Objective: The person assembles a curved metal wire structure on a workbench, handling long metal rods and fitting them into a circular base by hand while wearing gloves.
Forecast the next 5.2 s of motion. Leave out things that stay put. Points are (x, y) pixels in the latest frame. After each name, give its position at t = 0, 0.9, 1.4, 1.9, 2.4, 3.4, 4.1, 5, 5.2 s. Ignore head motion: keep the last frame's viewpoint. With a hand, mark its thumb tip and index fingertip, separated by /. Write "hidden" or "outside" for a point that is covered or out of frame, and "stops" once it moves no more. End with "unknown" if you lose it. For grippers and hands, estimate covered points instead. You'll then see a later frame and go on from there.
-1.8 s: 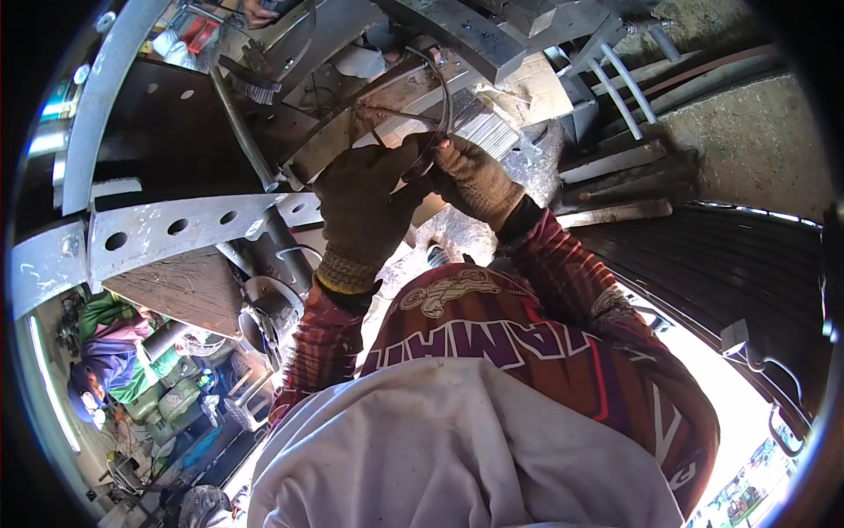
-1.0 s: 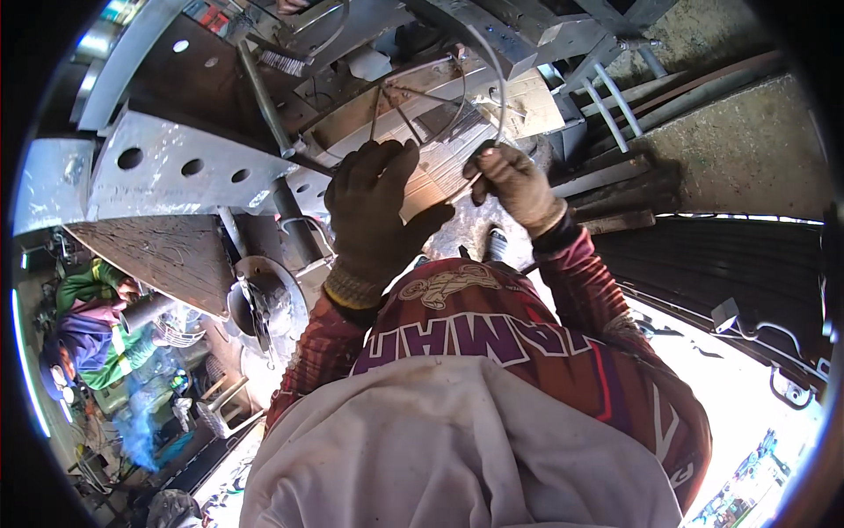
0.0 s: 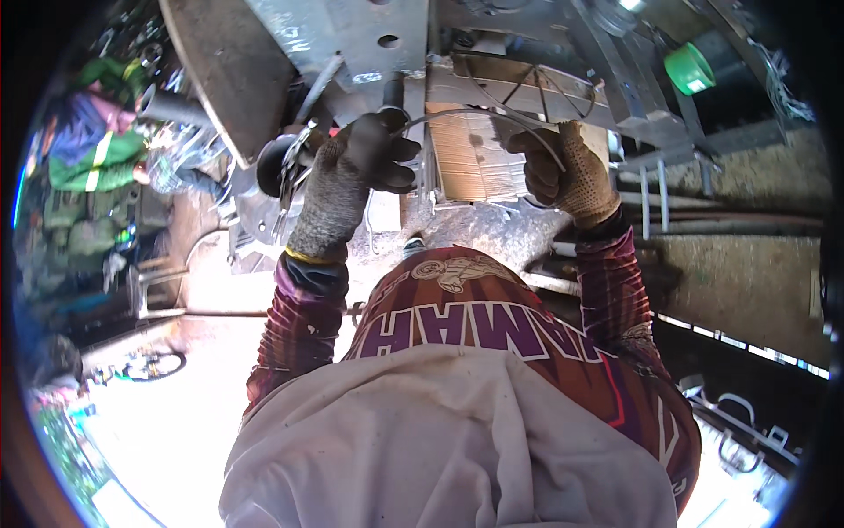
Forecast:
curved metal rod: (477, 111) (453, 147) (427, 165) (401, 211) (368, 284) (245, 372) (146, 327) (118, 229) (118, 197)
left hand: (383, 129)/(399, 120) (381, 214)/(379, 181) (366, 247)/(363, 220) (307, 302)/(341, 262) (362, 343)/(363, 324) (267, 402)/(264, 395) (163, 356)/(159, 349) (112, 251)/(113, 243) (113, 214)/(116, 211)
right hand: (572, 116)/(511, 148) (552, 152)/(511, 164) (523, 151)/(478, 172) (491, 181)/(455, 202) (418, 256)/(409, 263) (243, 353)/(246, 347) (140, 311)/(146, 308) (123, 225)/(128, 223) (122, 190)/(128, 189)

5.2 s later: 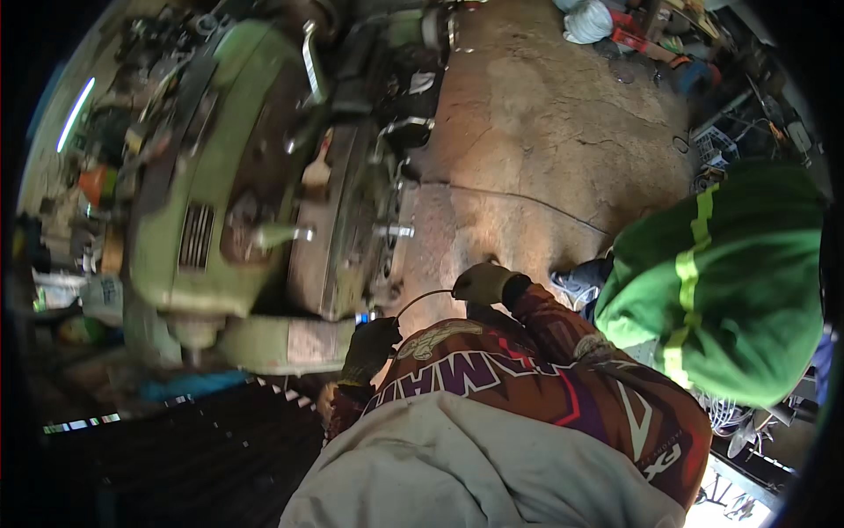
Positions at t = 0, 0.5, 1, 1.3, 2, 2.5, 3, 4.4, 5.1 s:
curved metal rod: (422, 296) (520, 127) (595, 75) (601, 71) (665, 59) (713, 74) (756, 93) (764, 104) (766, 105)
left hand: (399, 328)/(403, 319) (487, 133)/(486, 142) (567, 50)/(566, 55) (578, 50)/(576, 55) (646, 41)/(648, 44) (700, 55)/(700, 57) (743, 75)/(744, 77) (752, 86)/(754, 88) (752, 89)/(753, 90)
right hand: (458, 298)/(458, 293) (548, 134)/(548, 141) (601, 100)/(598, 107) (610, 92)/(608, 99) (671, 70)/(670, 75) (717, 85)/(716, 88) (759, 106)/(759, 110) (767, 119)/(769, 122) (771, 119)/(773, 121)

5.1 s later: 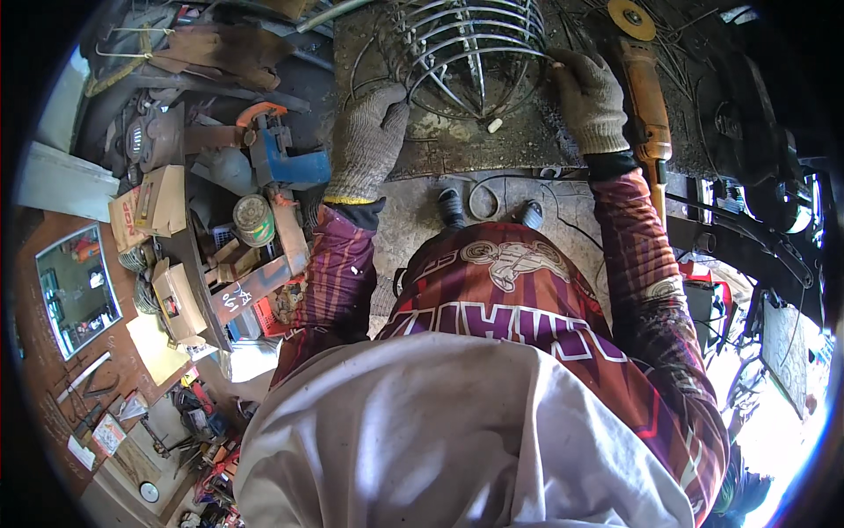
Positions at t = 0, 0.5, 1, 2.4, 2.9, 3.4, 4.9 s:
left hand: (405, 107)/(401, 92) (414, 104)/(407, 91) stops
right hand: (558, 66)/(554, 52) (559, 56)/(554, 42) (560, 49)/(554, 35) (562, 50)/(556, 35) (563, 52)/(557, 37) (563, 58)/(559, 42) (560, 59)/(557, 45)

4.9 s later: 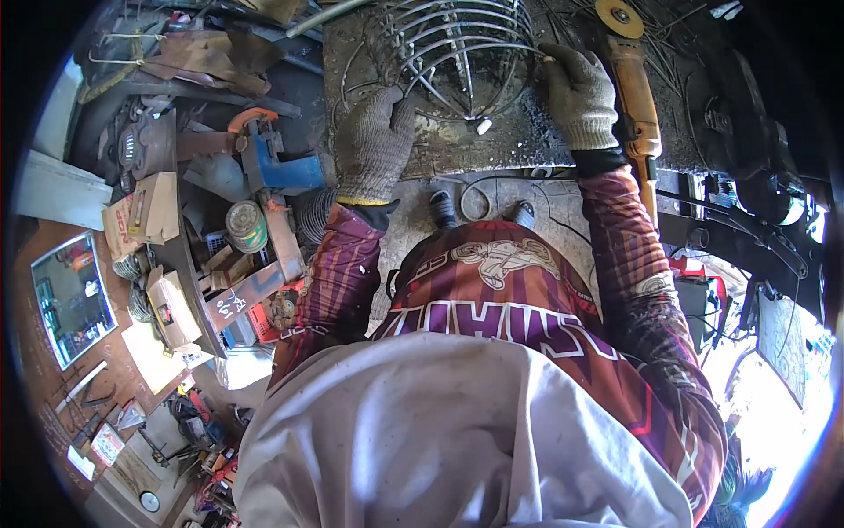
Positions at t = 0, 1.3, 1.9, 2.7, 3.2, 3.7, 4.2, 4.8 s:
curved metal rod: (467, 48) (450, 52) (450, 54) (452, 63) (461, 73) outside outside outside
left hand: (408, 105)/(397, 95) (384, 89)/(374, 73) (384, 84)/(373, 63) (386, 88)/(377, 76) (404, 111)/(392, 96) (353, 78)/(344, 78) (346, 19)/(342, 21) (377, 19)/(370, 19)
right hand: (548, 59)/(545, 46) (528, 78)/(530, 67) (536, 83)/(533, 70) (523, 92)/(528, 83) (540, 93)/(544, 84) (539, 95)/(559, 67) (532, 93)/(547, 75) (531, 93)/(547, 78)

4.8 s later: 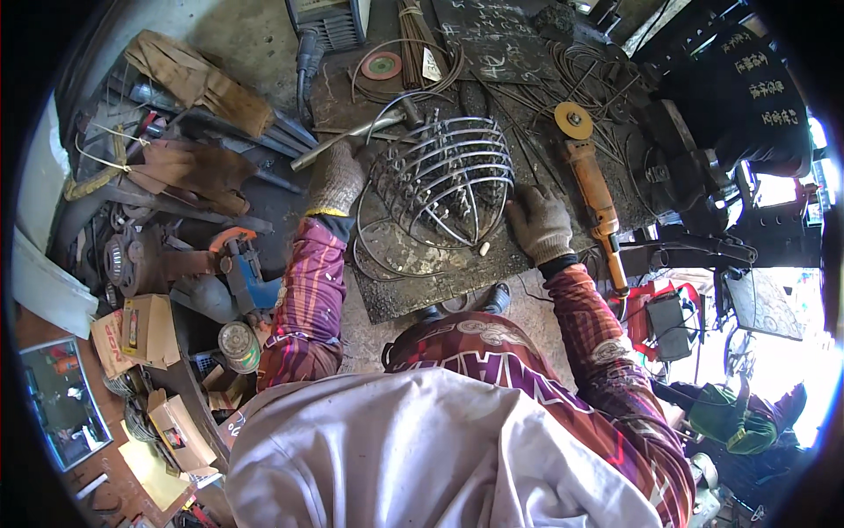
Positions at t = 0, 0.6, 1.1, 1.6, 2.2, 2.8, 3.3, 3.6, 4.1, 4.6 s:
curved metal rod: (389, 104) (384, 121) stops
left hand: (372, 148)/(362, 147) (357, 207)/(350, 193) (331, 208)/(322, 195) (338, 165)/(334, 158) (435, 266)/(437, 251) (455, 276)/(456, 261) (419, 257)/(407, 237) stops
right hand: (510, 204)/(519, 186) (506, 203)/(516, 187) (509, 201)/(520, 184) (510, 199)/(519, 181) (505, 203)/(511, 188) (503, 203)/(509, 186) (614, 178)/(607, 162) (617, 141)/(612, 135) (592, 109)/(597, 109) (611, 96)/(614, 99)

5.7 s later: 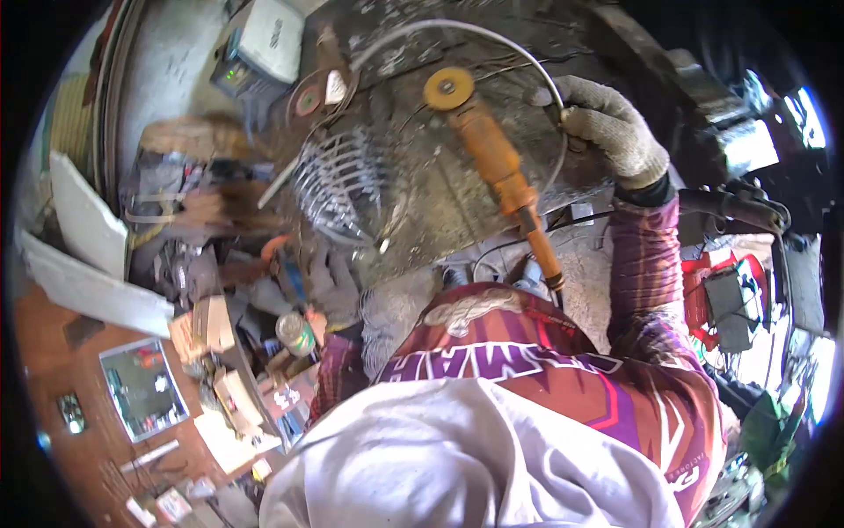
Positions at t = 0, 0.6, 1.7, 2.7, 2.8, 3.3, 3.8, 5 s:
curved metal rod: (508, 42) (343, 192) (362, 199) (362, 200) (362, 200) (360, 195) stops
right hand: (563, 120)/(532, 101) (395, 186)/(395, 168) (420, 196)/(424, 181) (428, 189)/(429, 175) (420, 193)/(428, 178) (423, 196)/(431, 181) (427, 196)/(427, 178) (432, 195)/(431, 178)

